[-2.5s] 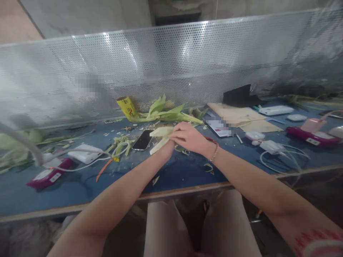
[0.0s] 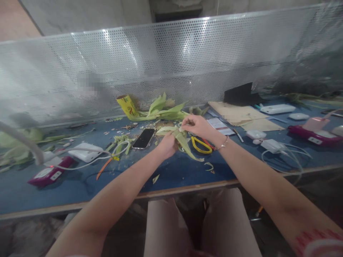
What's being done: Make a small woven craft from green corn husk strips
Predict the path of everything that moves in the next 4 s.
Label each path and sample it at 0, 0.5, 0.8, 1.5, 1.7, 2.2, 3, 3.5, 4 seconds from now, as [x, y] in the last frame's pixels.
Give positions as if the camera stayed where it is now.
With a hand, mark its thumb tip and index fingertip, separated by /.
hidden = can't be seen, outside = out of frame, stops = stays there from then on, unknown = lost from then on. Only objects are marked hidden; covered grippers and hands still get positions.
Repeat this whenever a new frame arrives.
left hand: [186, 129]/[182, 134] [187, 130]/[183, 134] [188, 131]/[184, 135] [181, 138]/[182, 135] [183, 137]/[183, 136] [186, 136]/[186, 134] [182, 138]/[180, 137] stops
right hand: [182, 128]/[184, 127] [180, 131]/[181, 132] [183, 131]/[183, 133] [176, 137]/[179, 135] [180, 136]/[180, 134] [184, 131]/[183, 132] [183, 130]/[179, 129] [182, 134]/[177, 131] [182, 133]/[176, 123]

